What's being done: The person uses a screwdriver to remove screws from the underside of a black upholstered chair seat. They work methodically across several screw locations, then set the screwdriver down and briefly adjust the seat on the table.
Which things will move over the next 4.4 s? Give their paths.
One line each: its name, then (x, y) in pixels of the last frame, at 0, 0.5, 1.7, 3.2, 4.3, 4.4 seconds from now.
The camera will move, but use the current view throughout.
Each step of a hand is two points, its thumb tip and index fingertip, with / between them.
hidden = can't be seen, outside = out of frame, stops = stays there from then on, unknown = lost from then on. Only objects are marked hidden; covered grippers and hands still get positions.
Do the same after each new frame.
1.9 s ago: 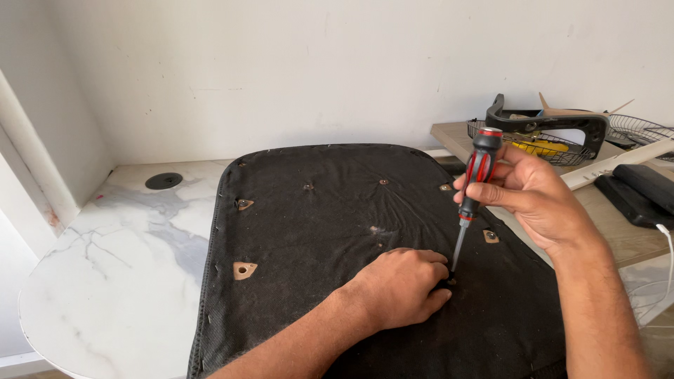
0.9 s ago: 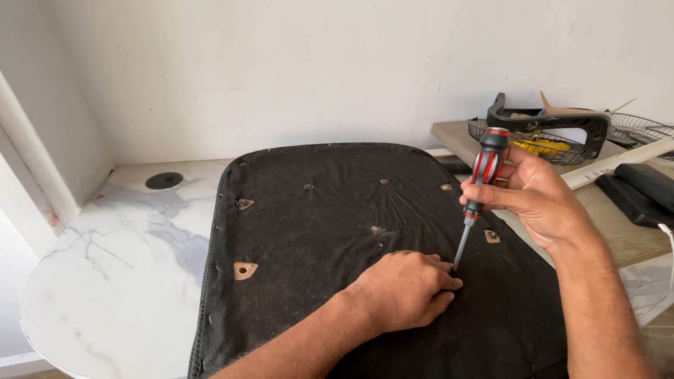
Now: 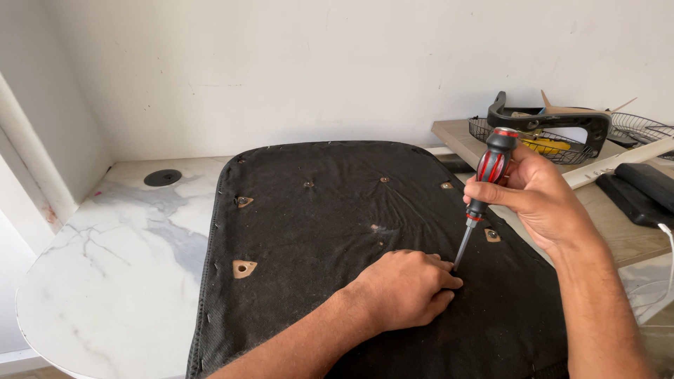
red and black screwdriver: (484, 185) (483, 184) (476, 185) (468, 180) (487, 179) (496, 182)
left hand: (449, 299)/(455, 286) (449, 300)/(455, 288) (452, 303)/(456, 289) (444, 246)/(444, 240) (475, 214)/(468, 222) (482, 218)/(477, 226)
right hand: (475, 187)/(479, 162) (477, 185)/(477, 163) (482, 188)/(469, 159) (472, 187)/(459, 172) (492, 178)/(478, 173) (500, 182)/(485, 177)

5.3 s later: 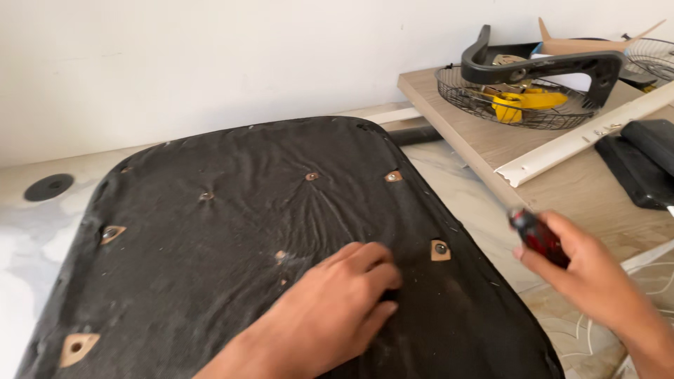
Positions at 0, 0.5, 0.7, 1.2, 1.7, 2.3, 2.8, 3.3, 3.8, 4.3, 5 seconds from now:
red and black screwdriver: (542, 240) (544, 265) (549, 300) (543, 347) (464, 315) (516, 318) (509, 313) (514, 313) (525, 310) (523, 298) (520, 298)
black upholstered chair seat: (279, 272) (279, 272) (279, 272) (279, 272) (279, 272) (259, 240) (260, 236) (260, 240) (266, 236) (261, 218) (261, 218)
left hand: (387, 312)/(392, 290) (297, 366)/(295, 348) (360, 363)/(354, 351) outside/(314, 368) outside/(268, 341) outside/(345, 367) (326, 369)/(343, 359) (327, 376)/(345, 352) outside/(356, 359) (312, 363)/(356, 333) (299, 363)/(354, 327)
right hand: (516, 251)/(521, 232) (515, 265)/(525, 246) (518, 299)/(532, 283) (511, 328)/(528, 331) (444, 298)/(460, 298) (467, 341)/(517, 306) (465, 312)/(504, 305) (464, 318)/(511, 313) (473, 316)/(515, 309) (469, 313)/(513, 298) (465, 307)/(509, 294)

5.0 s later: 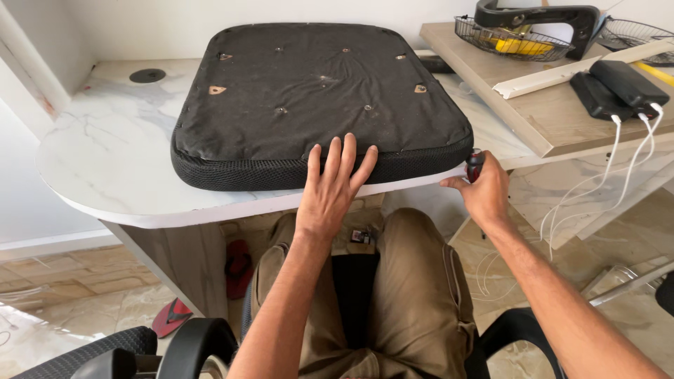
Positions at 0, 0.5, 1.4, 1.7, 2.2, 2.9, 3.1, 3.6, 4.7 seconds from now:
red and black screwdriver: (476, 172) (478, 182) (463, 195) (463, 191) (476, 191) (500, 165) (510, 101) (473, 36) (571, 17)
left hand: (334, 183)/(372, 144) (336, 193)/(365, 150) (412, 211)/(397, 205) (428, 232)/(429, 225) (457, 164)/(449, 173) (462, 92)/(449, 91) (487, 61)/(467, 60) (477, 13)/(469, 30) outside
right hand: (441, 180)/(470, 170) (461, 173)/(475, 169) (469, 157)/(467, 173) (468, 157)/(466, 170) (471, 187)/(465, 189) (485, 153)/(483, 162) (502, 91)/(492, 103) (481, 38)/(474, 54) (576, 36)/(570, 40)

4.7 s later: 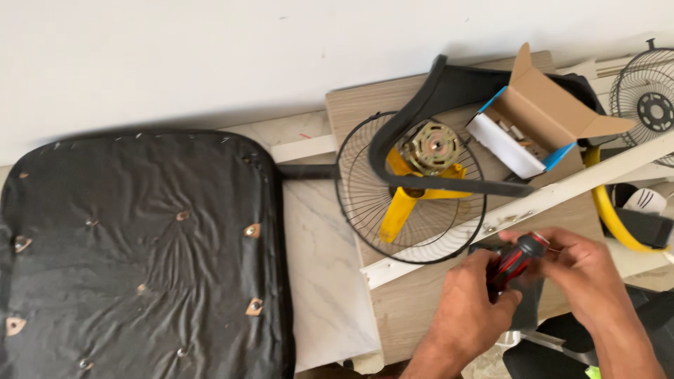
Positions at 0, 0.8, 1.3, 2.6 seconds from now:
red and black screwdriver: (511, 265) (553, 256) (531, 247) (357, 317)
left hand: (527, 291)/(501, 268) (583, 271)/(542, 280) (567, 252)/(533, 247) (370, 315)/(364, 322)
right hand: (529, 249)/(525, 239) (561, 147)/(575, 139) (571, 154)/(581, 153) (577, 333)/(566, 334)

